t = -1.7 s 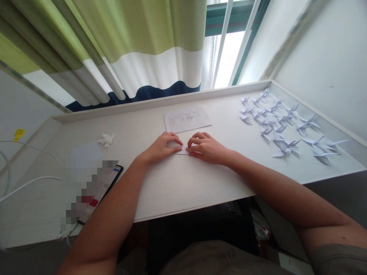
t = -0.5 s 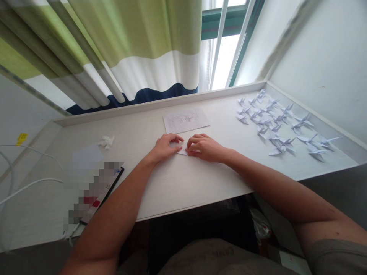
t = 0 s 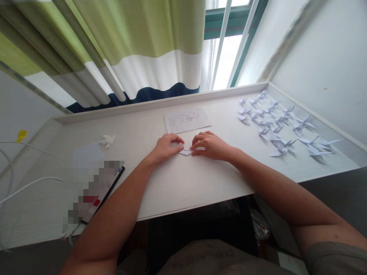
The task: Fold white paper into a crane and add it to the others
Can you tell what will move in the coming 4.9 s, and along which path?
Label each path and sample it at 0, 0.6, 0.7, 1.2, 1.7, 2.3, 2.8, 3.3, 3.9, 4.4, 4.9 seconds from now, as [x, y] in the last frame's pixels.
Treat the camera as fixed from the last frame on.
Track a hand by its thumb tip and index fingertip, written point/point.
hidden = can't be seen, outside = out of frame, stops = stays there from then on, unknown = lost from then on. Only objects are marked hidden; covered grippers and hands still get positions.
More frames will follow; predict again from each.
white folded origami paper: [186, 151] [187, 153] [188, 153] [187, 153] [187, 151] [188, 150] [188, 150] [187, 147] [187, 145] stops
left hand: [183, 147]/[184, 144] [186, 153]/[189, 153] [187, 153]/[189, 154] [186, 152]/[190, 154] [186, 152]/[188, 155] [187, 151]/[186, 154] [186, 152]/[187, 152] [185, 149]/[184, 151] [184, 146]/[186, 150] [183, 146]/[183, 148] [183, 145]/[181, 148]
right hand: [192, 154]/[190, 153] [194, 151]/[190, 151] [193, 150]/[190, 151] [194, 151]/[188, 151] [189, 153]/[187, 156] [188, 150]/[191, 153] [189, 150]/[190, 152] [188, 148]/[190, 150] [188, 146]/[188, 149] stops

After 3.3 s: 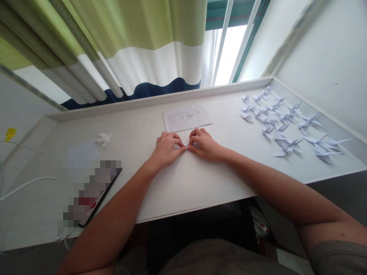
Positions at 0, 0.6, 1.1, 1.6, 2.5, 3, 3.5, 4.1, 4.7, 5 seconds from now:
white folded origami paper: [187, 146] [187, 144] [186, 143] [185, 143] [186, 143] [186, 142] [184, 142] [186, 141] [186, 133] [189, 138]
left hand: [185, 148]/[184, 150] [184, 145]/[186, 149] [183, 145]/[182, 147] [183, 144]/[181, 147] [182, 143]/[180, 146] [183, 144]/[181, 145] [181, 144]/[177, 140] [186, 141]/[181, 139] [189, 134]/[187, 136] [192, 138]/[188, 134]
right hand: [188, 148]/[190, 149] [188, 145]/[188, 148] [187, 143]/[191, 147] [187, 143]/[192, 147] [189, 143]/[192, 145] [189, 143]/[191, 146] [187, 143]/[188, 140] [189, 141]/[188, 141] [187, 136]/[193, 136] [188, 136]/[189, 133]

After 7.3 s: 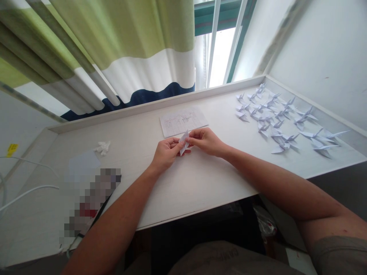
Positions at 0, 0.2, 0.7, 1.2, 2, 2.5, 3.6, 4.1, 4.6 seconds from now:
white folded origami paper: [184, 142] [184, 142] [183, 142] [184, 141] [185, 145] [184, 145] [183, 139] [184, 148] [186, 150]
left hand: [189, 141]/[186, 144] [189, 141]/[186, 144] [189, 142]/[187, 144] [190, 141]/[187, 143] [191, 141]/[188, 147] [190, 145]/[187, 149] [186, 140]/[179, 143] [184, 151]/[186, 149] [186, 152]/[185, 154]
right hand: [184, 141]/[187, 144] [183, 140]/[187, 144] [184, 141]/[188, 144] [185, 139]/[187, 144] [184, 141]/[188, 145] [183, 144]/[188, 148] [183, 141]/[185, 138] [187, 149]/[187, 151] [188, 152]/[187, 153]

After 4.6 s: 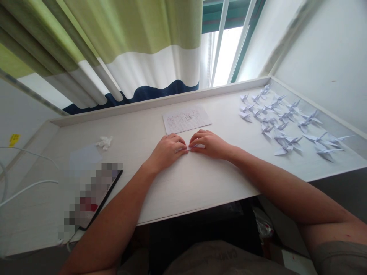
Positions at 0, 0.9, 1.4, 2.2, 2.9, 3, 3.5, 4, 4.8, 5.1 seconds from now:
white folded origami paper: [189, 148] [189, 145] [189, 145] [189, 134] [191, 145] [191, 146] [194, 148] [192, 145] [190, 146] [191, 148]
left hand: [188, 151]/[187, 152] [188, 148]/[187, 147] [188, 148]/[187, 147] [191, 138]/[188, 140] [193, 148]/[187, 153] [193, 149]/[186, 155] [194, 151]/[189, 156] [195, 143]/[192, 145] [189, 149]/[191, 146] [189, 149]/[191, 152]
right hand: [190, 150]/[189, 151] [193, 146]/[191, 148] [191, 147]/[189, 145] [189, 138]/[196, 136] [189, 143]/[189, 139] [189, 144]/[188, 140] [190, 146]/[190, 146] [192, 138]/[195, 131] [196, 142]/[193, 145] [194, 149]/[191, 152]

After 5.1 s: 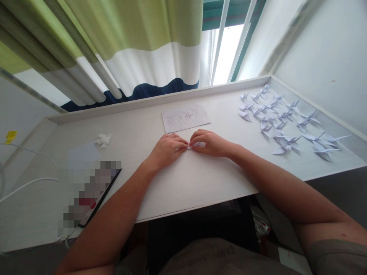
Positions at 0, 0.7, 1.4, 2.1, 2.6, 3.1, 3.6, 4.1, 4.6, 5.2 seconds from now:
white folded origami paper: [190, 147] [190, 144] [189, 144] [187, 141] [187, 137] [189, 140] stops
left hand: [187, 148]/[190, 151] [187, 146]/[187, 149] [187, 147]/[189, 142] [191, 146]/[188, 141] [192, 139]/[183, 135] [195, 141]/[190, 139] [195, 142]/[189, 140] stops
right hand: [192, 148]/[189, 150] [192, 145]/[193, 148] [192, 146]/[190, 142] [189, 141]/[188, 136] [188, 137]/[189, 138] [188, 139]/[192, 144] [193, 138]/[193, 144] [191, 139]/[192, 145] [190, 140]/[193, 145] [188, 138]/[191, 144]

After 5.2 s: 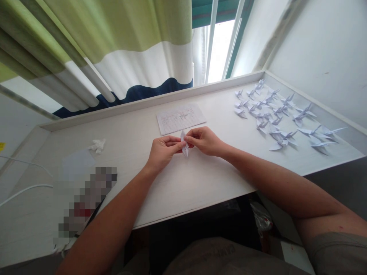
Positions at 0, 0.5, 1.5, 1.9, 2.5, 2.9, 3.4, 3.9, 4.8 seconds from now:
white folded origami paper: [185, 144] [183, 143] [183, 139] [183, 139] [182, 133] stops
left hand: [191, 143]/[183, 142] [190, 144]/[182, 138] [191, 146]/[182, 134] [192, 146]/[186, 141] [189, 141]/[183, 140] [186, 138]/[183, 139] [182, 137]/[182, 136] stops
right hand: [183, 139]/[187, 145] [181, 142]/[187, 146] [182, 141]/[188, 145] [180, 142]/[187, 146] [180, 137]/[186, 140] [180, 139]/[183, 138] stops

